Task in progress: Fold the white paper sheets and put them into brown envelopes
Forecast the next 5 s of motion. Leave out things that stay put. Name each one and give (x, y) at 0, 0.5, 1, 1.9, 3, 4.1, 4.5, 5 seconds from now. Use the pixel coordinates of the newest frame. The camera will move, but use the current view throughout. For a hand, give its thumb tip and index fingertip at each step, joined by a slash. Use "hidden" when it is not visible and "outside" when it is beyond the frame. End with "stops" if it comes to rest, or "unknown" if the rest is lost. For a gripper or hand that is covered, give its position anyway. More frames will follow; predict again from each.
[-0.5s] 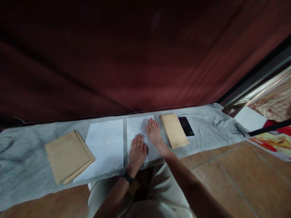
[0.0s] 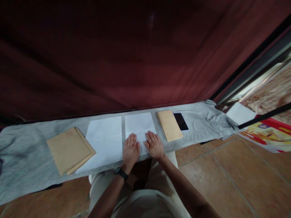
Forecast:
white paper sheet: (140, 134) (140, 134) (141, 134) (143, 140) (142, 141) (142, 134) (142, 132) (142, 130)
left hand: (138, 144)/(135, 135) (143, 156)/(144, 147) (137, 155)/(144, 148) (129, 152)/(129, 151) (126, 150)/(132, 147) (130, 141)/(130, 142) (129, 137)/(128, 140) (129, 134)/(127, 135)
right hand: (146, 143)/(146, 134) (152, 146)/(152, 137) (154, 153)/(152, 143) (160, 147)/(157, 145) (155, 149)/(153, 143) (157, 139)/(157, 141) (157, 138)/(158, 133) (155, 133)/(155, 130)

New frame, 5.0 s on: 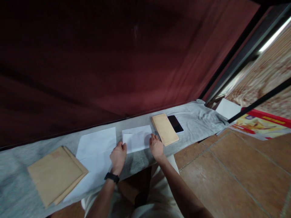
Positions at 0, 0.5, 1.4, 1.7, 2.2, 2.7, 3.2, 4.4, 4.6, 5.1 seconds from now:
left hand: (124, 145)/(123, 146) (124, 139)/(122, 141) (126, 139)/(123, 140) (125, 139)/(122, 139) (139, 138)/(138, 133) (133, 141)/(133, 133) (134, 139)/(132, 132) (126, 140)/(123, 137) (127, 144)/(126, 142) (128, 147)/(126, 144)
right hand: (152, 139)/(151, 136) (151, 135)/(152, 133) (138, 142)/(140, 134) (138, 142)/(140, 134) (140, 142)/(141, 134) (136, 137)/(136, 130) (141, 136)/(144, 129) (141, 136)/(144, 129) (140, 137)/(141, 131) (140, 142)/(140, 135)

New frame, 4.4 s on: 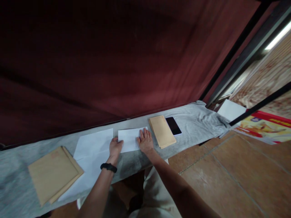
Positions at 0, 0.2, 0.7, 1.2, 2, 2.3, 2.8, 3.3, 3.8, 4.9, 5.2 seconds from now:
white paper sheet: (134, 139) (134, 144) (135, 146) (133, 146) (134, 145) (135, 144) (134, 146) (134, 146) (134, 146) (130, 144) (129, 139)
left hand: (122, 141)/(120, 138) (123, 146)/(122, 144) (124, 149)/(122, 146) (122, 147)/(117, 143) (133, 148)/(128, 140) (132, 148)/(129, 140) (137, 145)/(135, 138) (129, 150)/(124, 143) (126, 142)/(125, 135) (120, 140)/(119, 142) (120, 151)/(119, 150)
right hand: (138, 138)/(141, 131) (137, 139)/(138, 133) (136, 144)/(137, 137) (138, 143)/(138, 136) (138, 143)/(139, 136) (135, 142)/(135, 136) (141, 142)/(142, 135) (141, 142)/(142, 134) (141, 142)/(142, 134) (143, 141)/(145, 133) (146, 148)/(144, 138)

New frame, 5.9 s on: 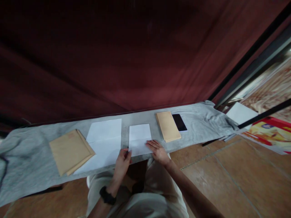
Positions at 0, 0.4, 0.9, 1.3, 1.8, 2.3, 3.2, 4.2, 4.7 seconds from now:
white paper sheet: (140, 140) (139, 138) (139, 141) (140, 139) (139, 141) (139, 141) (139, 135) (138, 132) (138, 133)
left hand: (131, 152)/(129, 151) (150, 139)/(152, 135) (146, 130)/(147, 125) (138, 159)/(141, 148) (132, 152)/(134, 150) (131, 151)/(133, 150) (130, 138)/(130, 140) (129, 132)/(127, 133) (129, 131)/(127, 132)
right hand: (153, 153)/(145, 145) (151, 152)/(143, 145) (149, 154)/(144, 145) (150, 153)/(144, 145) (151, 149)/(146, 146) (151, 147)/(148, 145) (149, 135)/(150, 137) (147, 129)/(150, 132) (147, 128)/(150, 132)

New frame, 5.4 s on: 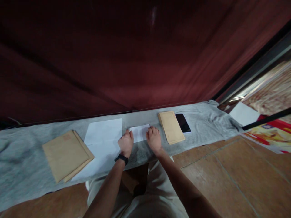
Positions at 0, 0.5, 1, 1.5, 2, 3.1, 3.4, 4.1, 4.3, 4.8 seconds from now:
left hand: (131, 133)/(128, 133) (130, 132)/(128, 133) (130, 132)/(128, 133) (142, 137)/(141, 130) (140, 139)/(141, 130) (140, 137)/(136, 129) (138, 139)/(132, 131) (138, 144)/(139, 135) (140, 143)/(139, 134) (138, 136)/(137, 129)
right hand: (147, 133)/(148, 130) (140, 138)/(142, 130) (140, 139)/(142, 130) (143, 138)/(142, 130) (144, 132)/(145, 126) (144, 133)/(145, 126) (144, 134)/(145, 126) (139, 137)/(138, 131) (142, 136)/(141, 128) (144, 134)/(145, 127)

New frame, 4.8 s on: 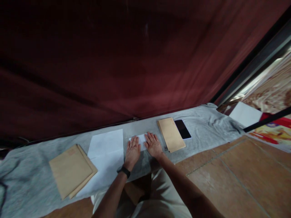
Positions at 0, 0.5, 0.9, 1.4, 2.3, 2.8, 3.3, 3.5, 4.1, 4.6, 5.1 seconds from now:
white paper sheet: (141, 143) (140, 144) (144, 134) (141, 151) stops
left hand: (139, 146)/(138, 139) (138, 141)/(138, 137) (137, 136)/(139, 135) (140, 161)/(145, 157) (140, 156)/(139, 146) (133, 152)/(132, 146) (132, 148)/(129, 141) (131, 147)/(130, 140) (146, 151)/(143, 143) (140, 156)/(136, 147) (140, 157)/(135, 148)
right hand: (145, 143)/(145, 136) (146, 142)/(146, 136) (157, 135)/(156, 127) (149, 152)/(144, 148) (145, 151)/(146, 142) (149, 150)/(152, 141) (149, 150)/(151, 141) (145, 151)/(145, 142) (146, 152)/(145, 143) (152, 152)/(152, 143) (146, 156)/(146, 147)

